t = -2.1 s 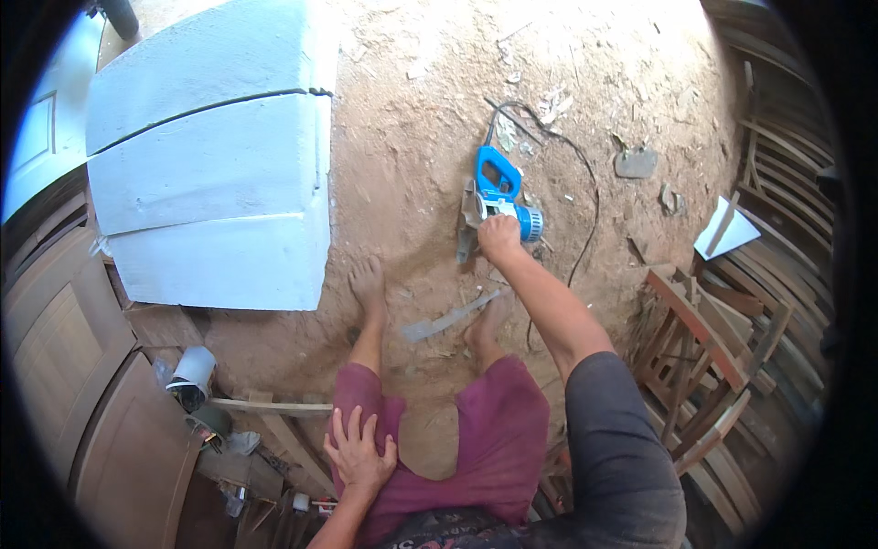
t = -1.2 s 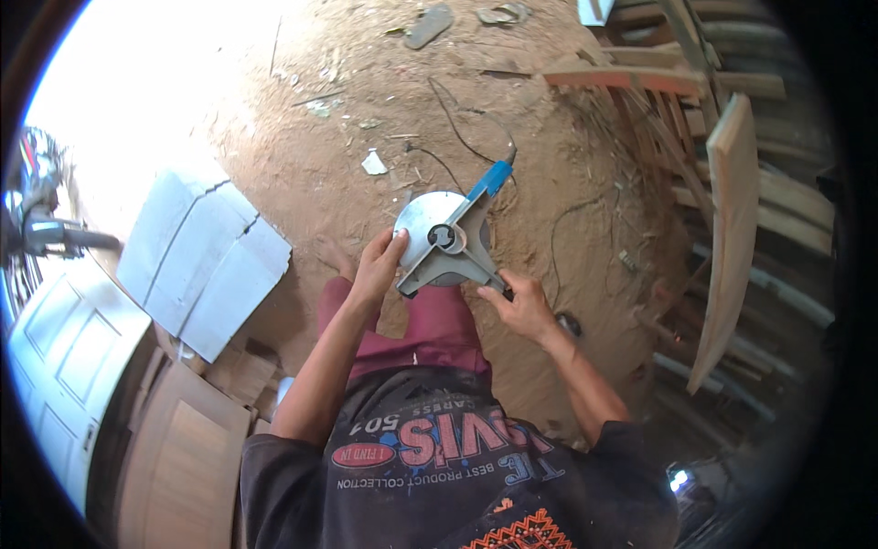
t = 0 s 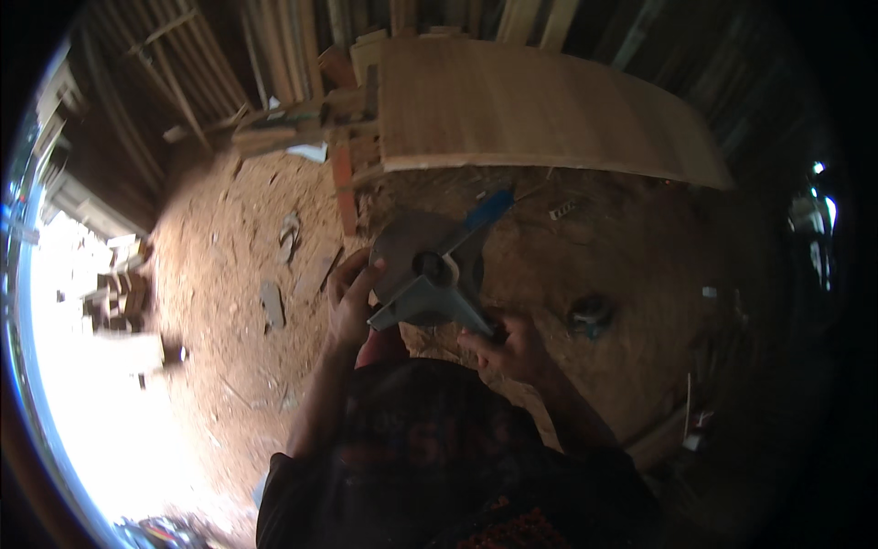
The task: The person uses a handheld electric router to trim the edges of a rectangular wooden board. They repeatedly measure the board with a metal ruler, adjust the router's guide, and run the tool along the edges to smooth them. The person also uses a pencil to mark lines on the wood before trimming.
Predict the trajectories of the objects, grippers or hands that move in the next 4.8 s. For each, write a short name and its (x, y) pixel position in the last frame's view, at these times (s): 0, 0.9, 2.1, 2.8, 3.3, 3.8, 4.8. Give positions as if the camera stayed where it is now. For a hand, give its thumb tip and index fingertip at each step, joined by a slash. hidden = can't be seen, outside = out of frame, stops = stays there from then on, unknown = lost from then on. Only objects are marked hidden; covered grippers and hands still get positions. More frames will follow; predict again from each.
blue electric router: (431, 266) (497, 105) (506, 114) (508, 123) (508, 123) (474, 107) (475, 103)
metal try square ruler: hidden (319, 146) (319, 146) (338, 108) outside (492, 47) (470, 68)
left hand: (379, 265)/(389, 258) (467, 52)/(476, 72) (391, 142)/(383, 144) (353, 134)/(348, 121) (520, 61)/(511, 27) (481, 116)/(453, 105) (480, 115)/(455, 110)
right hand: (464, 338)/(468, 334) (508, 136)/(508, 137) (561, 125)/(563, 125) (566, 108)/(567, 108) outside (535, 55)/(521, 50) (510, 74)/(494, 72)

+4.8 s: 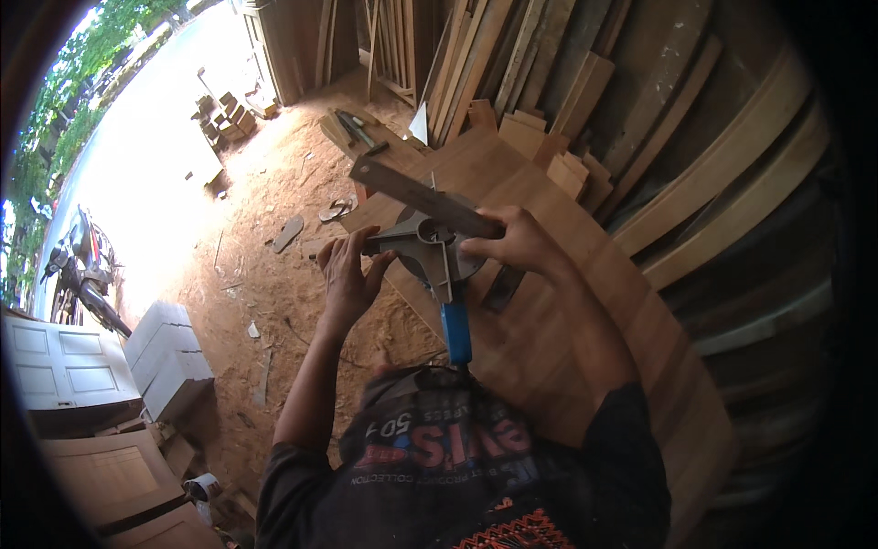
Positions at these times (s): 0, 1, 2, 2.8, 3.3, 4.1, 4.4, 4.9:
metal try square ruler: (439, 206) (515, 218) (567, 193) (567, 255) stops
black power cord with plug: hidden hidden hidden (461, 401) (487, 438) (432, 426) (435, 481) (515, 523)
left hand: (393, 255)/(376, 232) (393, 256)/(374, 234) (387, 258)/(370, 235) (390, 262)/(373, 224) (377, 275)/(355, 224) (428, 464)/(424, 472) (349, 395)/(335, 410) (452, 480)/(450, 473)
right hand: (466, 244)/(469, 229) (535, 208)/(555, 220) (578, 202)/(576, 221) (450, 416)/(449, 404) (443, 459)/(449, 463) (446, 442)/(442, 430) (504, 491)/(508, 482) (508, 514)/(512, 503)

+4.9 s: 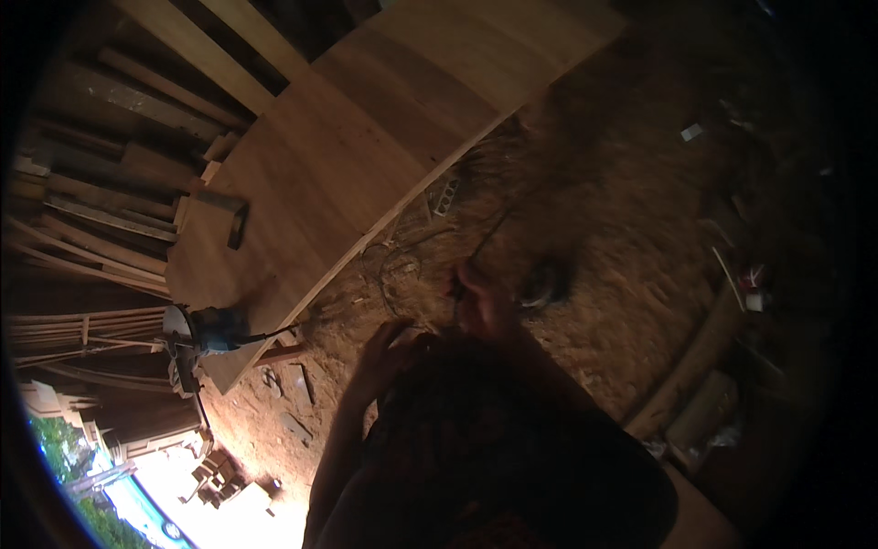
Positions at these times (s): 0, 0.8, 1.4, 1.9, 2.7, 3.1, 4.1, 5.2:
black power cord with plug: (473, 261) (563, 321) (461, 280) (446, 304) (439, 260) (440, 262) (432, 265) (404, 276)
white power strip: (447, 195) (447, 195) (447, 195) (434, 201) (470, 211) stops
left hand: (408, 334)/(411, 332) (370, 383)/(360, 400) (448, 230)/(437, 224) (440, 212)/(425, 207) (463, 209)/(460, 214) (474, 208)/(468, 211) (466, 213)/(463, 221) outside
right hand: (466, 267)/(455, 261) (627, 270)/(616, 267) (489, 271)/(484, 269) (489, 266)/(488, 263) (479, 229)/(483, 230) (479, 228)/(482, 228) (466, 233)/(470, 233) unknown

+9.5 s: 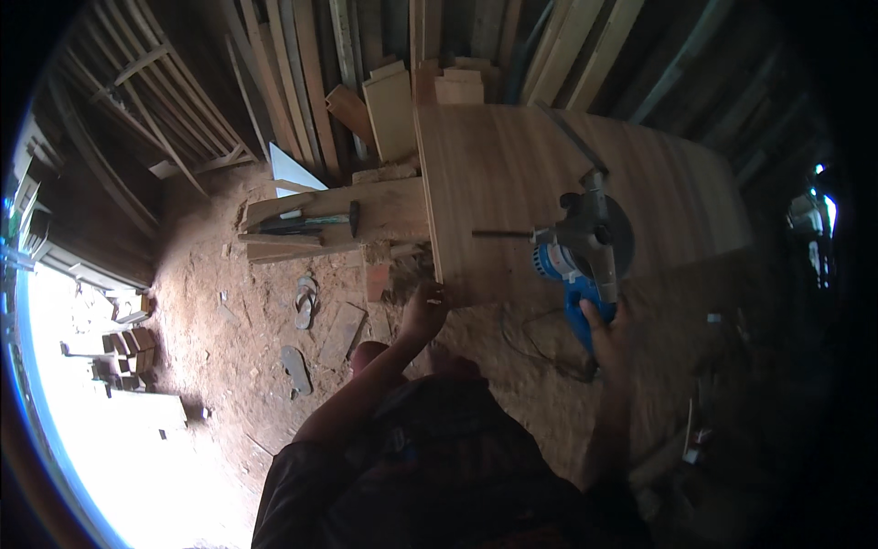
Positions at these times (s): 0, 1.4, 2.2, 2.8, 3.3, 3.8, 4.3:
blue electric router: (582, 251) (550, 257) (520, 304) (445, 362) (430, 336) (435, 332) (443, 328)
left hand: (445, 299)/(440, 287) (609, 218)/(589, 205) (509, 181)/(525, 221) (485, 212)/(499, 182) stops
right hand: (584, 298)/(599, 289) (507, 294)/(481, 274) (482, 374)/(477, 345) (372, 370)/(385, 375) (357, 329)/(371, 339) (360, 326)/(366, 334) (370, 326)/(373, 333)

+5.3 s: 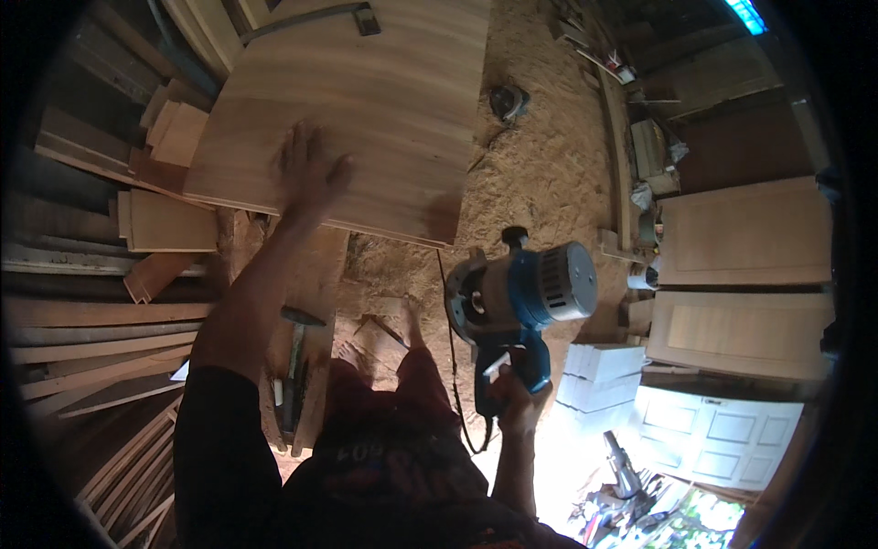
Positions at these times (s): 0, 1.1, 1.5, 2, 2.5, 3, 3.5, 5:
blue electric router: (517, 296) (516, 383) (503, 380) (492, 390) (505, 382) (591, 300) (570, 86) (369, 12)
left hand: (346, 160)/(316, 128) (393, 210)/(345, 173) (383, 246)/(344, 166) (371, 255)/(341, 199) (367, 242)/(328, 216) (381, 255)/(369, 224) (433, 327)/(414, 313) (523, 285)/(517, 283)
right hand: (504, 367)/(509, 351) (519, 391)/(516, 402) (504, 389)/(503, 399) (498, 396)/(493, 405) (509, 390)/(507, 400) (593, 313)/(588, 311) (622, 104)/(602, 100) outside

